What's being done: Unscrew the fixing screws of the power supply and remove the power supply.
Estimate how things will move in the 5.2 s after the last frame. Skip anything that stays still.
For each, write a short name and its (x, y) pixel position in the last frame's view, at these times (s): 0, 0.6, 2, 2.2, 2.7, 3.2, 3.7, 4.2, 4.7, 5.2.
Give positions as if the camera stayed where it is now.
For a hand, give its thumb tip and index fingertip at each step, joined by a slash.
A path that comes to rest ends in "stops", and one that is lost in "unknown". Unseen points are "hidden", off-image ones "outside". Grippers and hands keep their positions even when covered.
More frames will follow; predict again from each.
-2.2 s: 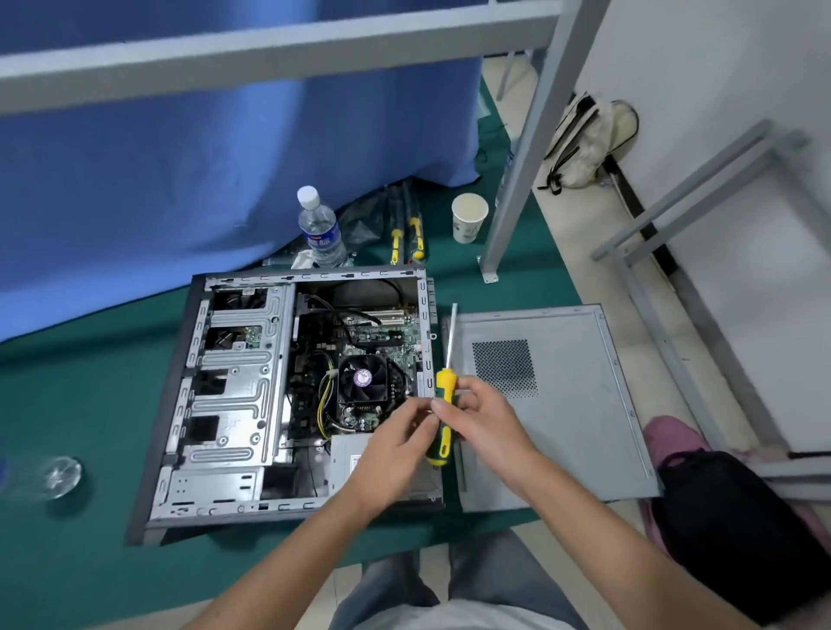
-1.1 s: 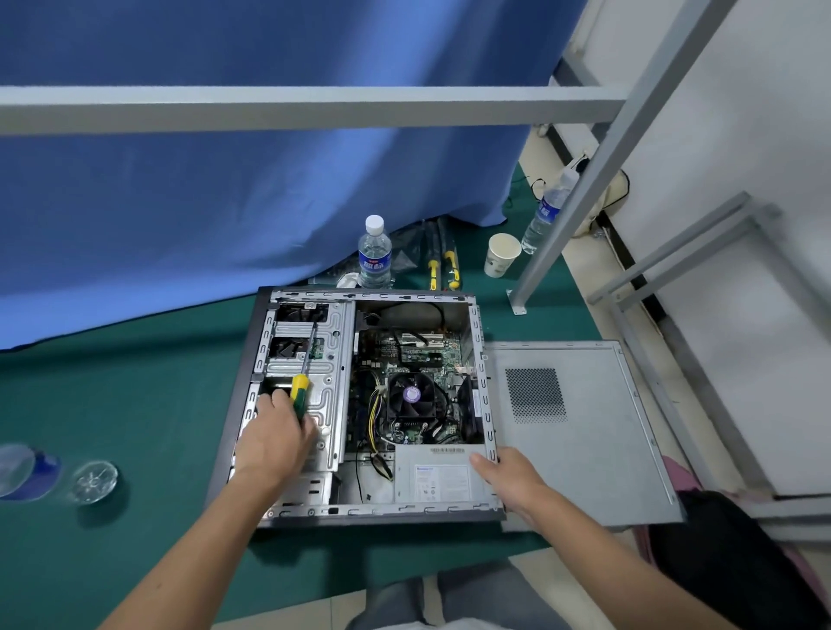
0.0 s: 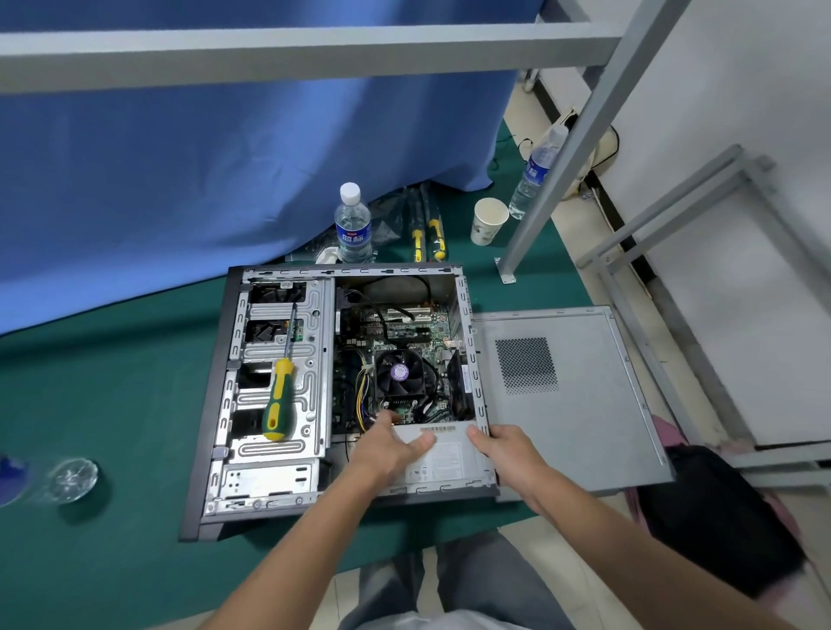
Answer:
grey power supply unit: (435, 457) (427, 452) (400, 459) (400, 459) (400, 459) (408, 460) (405, 453) (405, 430) (402, 427) (399, 429)
left hand: (435, 430)/(396, 416) (414, 423)/(381, 407) (375, 400)/(346, 373) (375, 405)/(362, 392) (398, 440)/(381, 419) (399, 438)/(377, 424) (402, 423)/(376, 405) (400, 394)/(374, 386) (401, 387)/(374, 374) (389, 460)/(380, 394)
right hand: (466, 426)/(459, 440) (463, 422)/(459, 439) (416, 439)/(421, 418) (417, 439)/(420, 416) (427, 437)/(418, 419) (415, 439)/(423, 417) (409, 415)/(430, 408) (410, 386)/(429, 384) (403, 450)/(403, 367) (410, 454)/(401, 373)

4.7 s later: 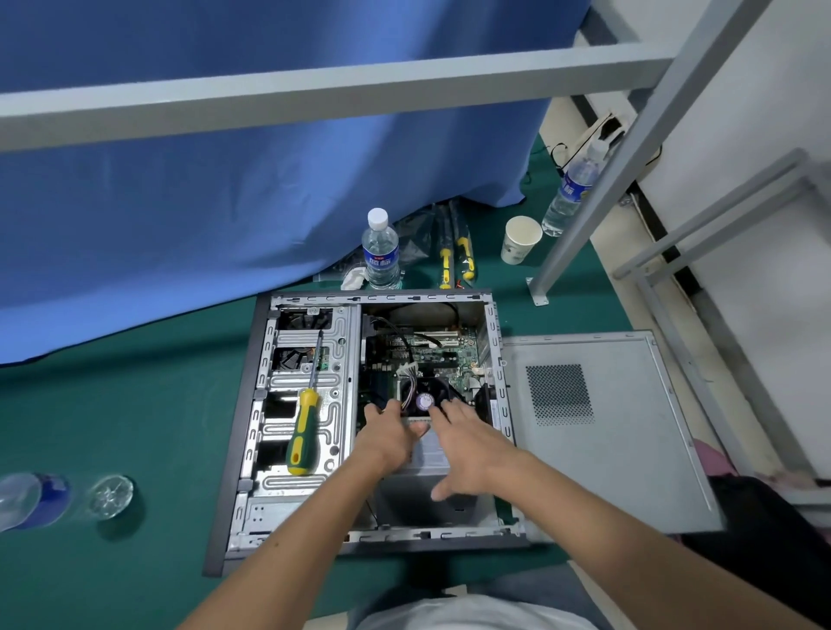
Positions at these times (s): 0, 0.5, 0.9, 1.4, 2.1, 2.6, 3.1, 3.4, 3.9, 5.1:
grey power supply unit: (426, 465) (423, 466) (428, 454) (466, 427) (551, 432) (554, 426) (584, 424) (616, 391) (730, 386) (604, 338)
left hand: (426, 421)/(399, 404) (413, 500)/(404, 426) (418, 488)/(410, 386) (465, 462)/(466, 331) (537, 482)/(532, 336) (500, 494)/(453, 378) (549, 478)/(522, 376) (602, 452)/(557, 325) (709, 445)/(653, 296) (517, 394)/(509, 297)
right hand: (427, 491)/(428, 399) (434, 495)/(426, 405) (440, 483)/(438, 400) (492, 472)/(487, 347) (574, 476)/(566, 356) (586, 477)/(581, 353) (631, 482)/(620, 375) (668, 467)/(656, 363) (733, 473)/outside (615, 366)/(588, 295)

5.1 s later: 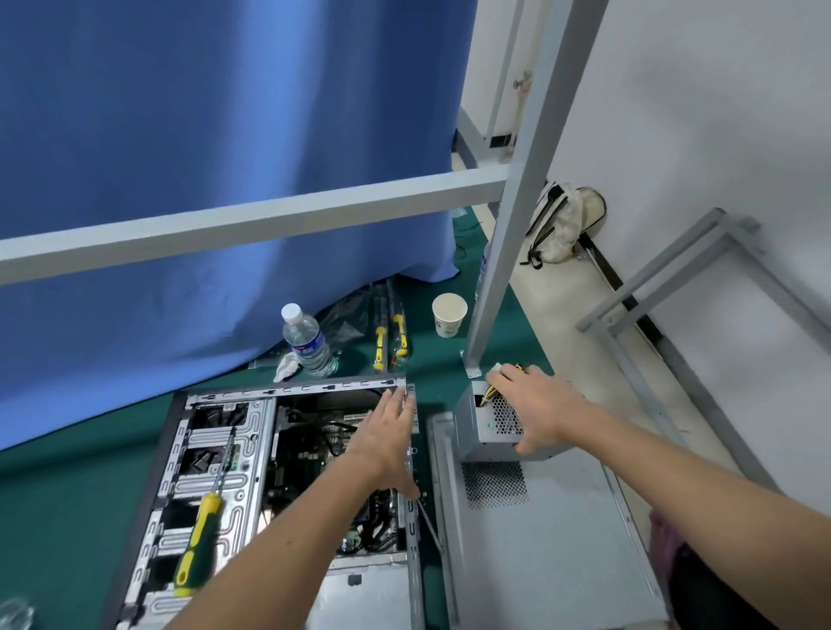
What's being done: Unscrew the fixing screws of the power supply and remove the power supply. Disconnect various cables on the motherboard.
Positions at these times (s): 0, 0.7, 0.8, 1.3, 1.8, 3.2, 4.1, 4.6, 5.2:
yellow and green screwdriver: (209, 509) (209, 509) (209, 509) (209, 509) (210, 511) (199, 485) stops
grey power supply unit: (506, 421) (486, 421) stops
black cable with white label: hidden hidden hidden hidden (345, 551) (345, 551) (343, 549) (327, 513) (327, 444)
left hand: (419, 487)/(411, 385) (419, 483)/(411, 392) (418, 483)/(414, 392) (398, 486)/(389, 428) (224, 505)/(201, 505) (272, 469)/(268, 430) stops
right hand: (513, 452)/(488, 378) (487, 454)/(457, 389) (483, 455)/(453, 387) (397, 471)/(412, 417) (389, 500)/(407, 442) (385, 498)/(406, 442) (358, 577)/(344, 549) (345, 509)/(333, 506) (324, 441)/(351, 453)

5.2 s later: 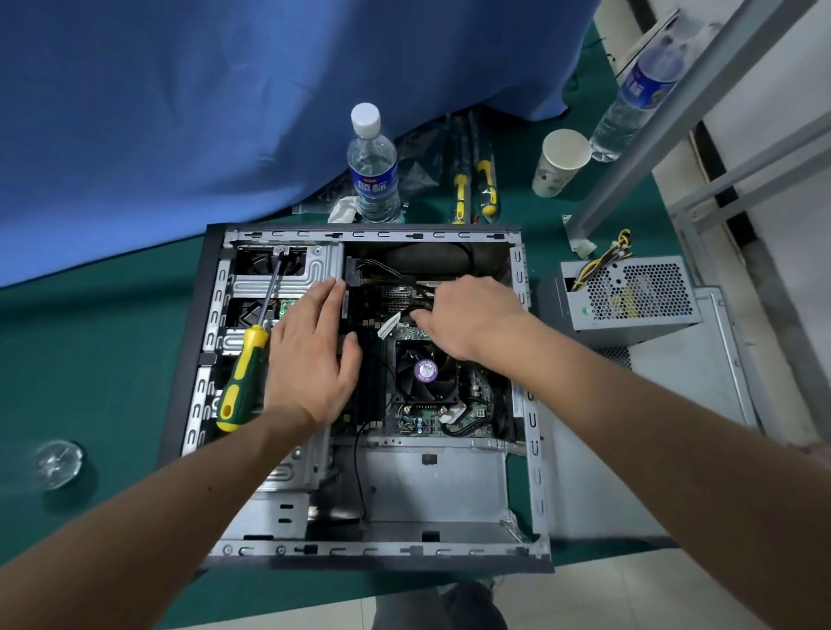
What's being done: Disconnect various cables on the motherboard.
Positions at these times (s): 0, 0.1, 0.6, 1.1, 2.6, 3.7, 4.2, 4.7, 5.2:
black cable with white label: (415, 309) (412, 311) (418, 400) (414, 401) (420, 356) (420, 356) (410, 349) stops
left hand: (352, 331)/(336, 282) (352, 332)/(337, 282) (351, 333)/(337, 282) (349, 333)/(336, 282) (332, 326)/(327, 280) stops
right hand: (414, 304)/(454, 323) (412, 312)/(447, 337) (429, 403)/(417, 420) (419, 402)/(408, 429) (408, 285)/(403, 273) (351, 260)/(353, 260) (348, 254)/(349, 274) stops

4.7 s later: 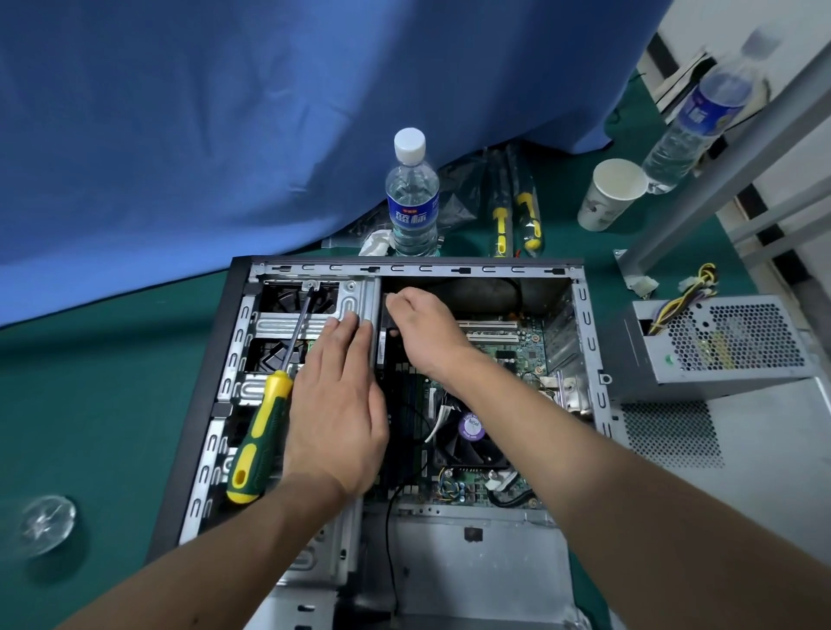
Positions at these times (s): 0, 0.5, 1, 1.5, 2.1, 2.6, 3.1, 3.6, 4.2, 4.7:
black cable with white label: (449, 404) (451, 398) (445, 404) (470, 391) (431, 478) (422, 508) (431, 426) hidden hidden hidden
left hand: (369, 376)/(361, 322) (369, 376)/(362, 319) (368, 376)/(362, 321) (368, 372)/(363, 315) (369, 372)/(362, 316) (368, 372)/(361, 320) (366, 366)/(361, 316) (361, 365)/(357, 316) (368, 367)/(359, 317) (361, 360)/(358, 315)
right hand: (388, 291)/(385, 319) (388, 290)/(382, 315) (393, 291)/(385, 318) (433, 287)/(430, 314) (427, 433)/(430, 418) (442, 534)/(448, 543) (428, 431)/(419, 407) (402, 413)/(390, 392) (405, 387)/(389, 370) (382, 401)/(377, 374)

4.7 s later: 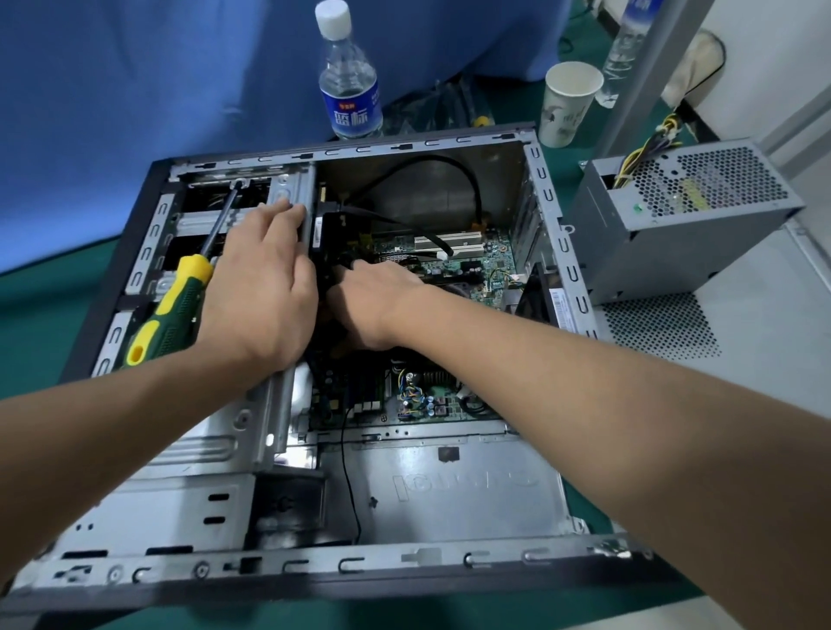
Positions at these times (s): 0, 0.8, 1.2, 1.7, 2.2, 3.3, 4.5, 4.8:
black cable with white label: hidden hidden hidden (441, 240) hidden (403, 267) (407, 273) (409, 274)
right hand: (334, 317)/(330, 294) (322, 295)/(317, 291) (331, 311)/(314, 292) (358, 289)/(360, 259) (359, 282)/(340, 274) (329, 313)/(314, 311) (319, 315)/(312, 319) (319, 311)/(313, 312)

